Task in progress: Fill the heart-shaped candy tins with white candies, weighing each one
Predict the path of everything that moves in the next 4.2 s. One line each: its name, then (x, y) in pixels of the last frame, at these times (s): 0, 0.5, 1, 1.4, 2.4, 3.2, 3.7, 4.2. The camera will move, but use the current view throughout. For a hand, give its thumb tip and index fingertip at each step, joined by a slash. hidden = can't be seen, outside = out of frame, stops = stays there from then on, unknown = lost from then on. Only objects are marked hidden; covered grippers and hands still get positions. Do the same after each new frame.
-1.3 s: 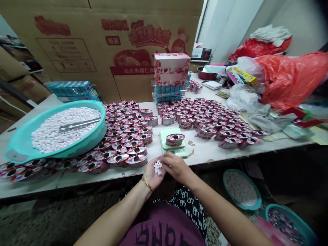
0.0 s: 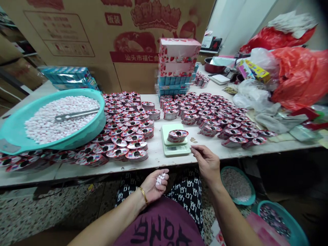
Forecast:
pink candy tin: (177, 136) (177, 136) (177, 136) (177, 136) (146, 140) stops
pink candy tin: (171, 114) (171, 114) (171, 114) (171, 114) (171, 114) (170, 113) (174, 134) (174, 134)
handful of white candies: (161, 179) (160, 179) (162, 184) (159, 184) (139, 181) (142, 178) (153, 173) (153, 183)
left hand: (164, 171)/(166, 171) (164, 171)/(166, 170) (166, 176)/(170, 175) (163, 177)/(167, 176) (141, 173)/(144, 171) (146, 170)/(149, 168) (156, 164)/(159, 162) (158, 171)/(162, 171)
right hand: (194, 151)/(191, 147) (185, 136)/(182, 133) (171, 183)/(165, 178) (181, 142)/(183, 129) (150, 143)/(145, 134) (175, 118)/(173, 118) (162, 169)/(158, 163) (158, 184)/(157, 184)

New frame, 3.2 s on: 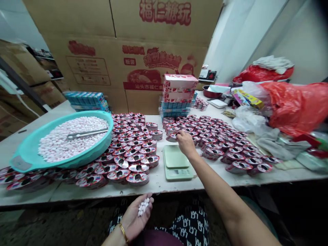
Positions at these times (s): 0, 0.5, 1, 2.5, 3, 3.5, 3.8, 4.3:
pink candy tin: (173, 135) (178, 157) (178, 157) (175, 151) (151, 120) (153, 127) stops
pink candy tin: hidden (174, 131) (174, 131) (174, 131) (174, 131) (172, 132) (177, 142) (177, 152)
handful of white candies: (143, 206) (155, 201) (154, 213) (165, 202) (156, 208) (146, 215) (153, 226) (163, 226)
left hand: (148, 196)/(151, 194) (158, 190)/(162, 188) (160, 198)/(164, 199) (167, 190)/(169, 194) unknown
right hand: (178, 140)/(177, 140) (165, 196)/(161, 189) (160, 215)/(159, 214) (180, 150)/(176, 143) (153, 118)/(153, 117) (175, 132)/(176, 132) (183, 145)/(181, 143) (176, 223)/(169, 211)

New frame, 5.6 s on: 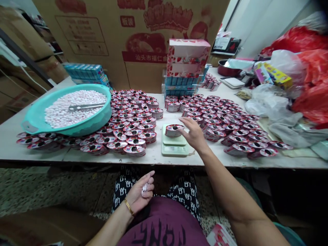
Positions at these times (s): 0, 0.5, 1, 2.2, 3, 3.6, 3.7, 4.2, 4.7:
handful of white candies: (145, 188) (160, 178) (162, 166) hidden (161, 179) (160, 170) (160, 169) (164, 166) (165, 164)
left hand: (150, 176)/(153, 173) (163, 167)/(168, 168) (165, 156)/(168, 156) (158, 169)/(160, 172) (166, 169)/(169, 170) (160, 160)/(166, 161) (161, 158)/(166, 159) (165, 153)/(171, 154) (165, 151)/(171, 152)
right hand: (179, 130)/(179, 121) (165, 181)/(161, 177) (167, 161)/(164, 161) (155, 181)/(151, 182) (178, 151)/(174, 146) (168, 150)/(166, 146) (165, 164)/(164, 162) (166, 163)/(164, 163) (169, 161)/(168, 160)

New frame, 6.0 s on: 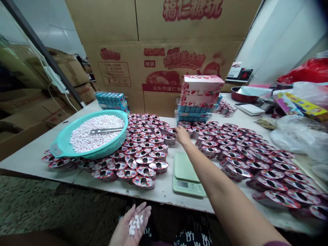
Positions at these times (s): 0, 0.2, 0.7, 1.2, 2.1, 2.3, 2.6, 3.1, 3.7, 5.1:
pink candy tin: (184, 132) (183, 132) (185, 151) (212, 171) (212, 171) (212, 171) (212, 171) (212, 171) (200, 161) hidden
pale green digital scale: (187, 176) (187, 176) (187, 176) (187, 177) (211, 183) stops
handful of white candies: (135, 224) (133, 224) (145, 224) (159, 227) (186, 232) (188, 235) (190, 233) (186, 224) (171, 221) (182, 225)
left hand: (139, 208)/(144, 203) (137, 209)/(142, 204) (147, 210)/(153, 206) (179, 182)/(179, 182) (190, 214)/(199, 217) (193, 218)/(196, 226) (194, 218)/(196, 223) (189, 212)/(193, 215) (174, 211)/(177, 209) (184, 212)/(189, 212)
right hand: (176, 134)/(175, 130) (183, 133)/(181, 131) (187, 152)/(186, 151) (202, 184)/(202, 174) (192, 240)/(187, 231) (196, 241)/(193, 239) (194, 234)/(192, 232) (222, 179)/(222, 163) (207, 165)/(203, 156) (195, 226)/(189, 216)

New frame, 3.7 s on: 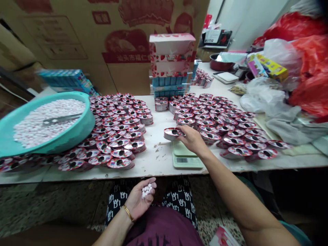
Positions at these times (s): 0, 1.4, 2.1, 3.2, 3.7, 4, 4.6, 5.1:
pink candy tin: (186, 122) (186, 122) (186, 122) (186, 122) (186, 122) (183, 139) (148, 128) (145, 133)
pink candy tin: hidden (184, 118) (184, 118) (184, 118) (184, 118) (184, 118) (184, 118) (180, 125)
handful of white candies: (147, 191) (155, 191) (160, 192) (153, 190) (151, 190) (149, 190) (143, 193) (143, 186)
left hand: (150, 181)/(153, 179) (157, 180)/(162, 180) (164, 181)/(165, 184) (157, 180)/(165, 179) (155, 180)/(162, 178) (154, 179)/(161, 178) (147, 181)/(154, 179) (145, 172)/(153, 169)
right hand: (179, 136)/(175, 128) (164, 190)/(160, 183) (165, 192)/(165, 193) (205, 143)/(200, 141) (199, 144)/(191, 140) (189, 141)/(185, 132) (151, 129)/(149, 123) (183, 128)/(184, 128)

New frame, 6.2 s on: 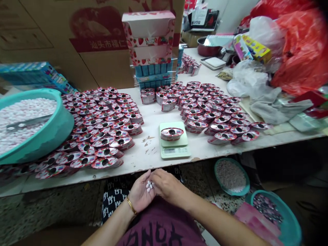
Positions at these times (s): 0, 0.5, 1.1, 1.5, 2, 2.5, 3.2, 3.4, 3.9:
pink candy tin: (172, 133) (172, 133) (172, 133) (172, 133) (172, 133) (172, 133) (172, 133) (169, 133) (127, 149)
handful of white candies: (149, 186) (149, 181) (151, 189) (156, 186) (154, 185) (156, 192) (155, 184) (155, 181) (128, 176)
left hand: (152, 172)/(158, 172) (150, 168)/(160, 168) (150, 168)/(163, 167) (153, 171)/(165, 174) (151, 173)/(161, 173) (157, 178)/(161, 180) (157, 178)/(159, 174) (157, 175)/(159, 174) (130, 171)/(132, 163)
right hand: (154, 186)/(152, 185) (173, 132)/(170, 133) (154, 191)/(150, 188) (160, 188)/(158, 187) (175, 133)/(172, 134) (161, 190)/(153, 186) (181, 137)/(182, 123) (174, 136)/(172, 127) (140, 151)/(135, 141)

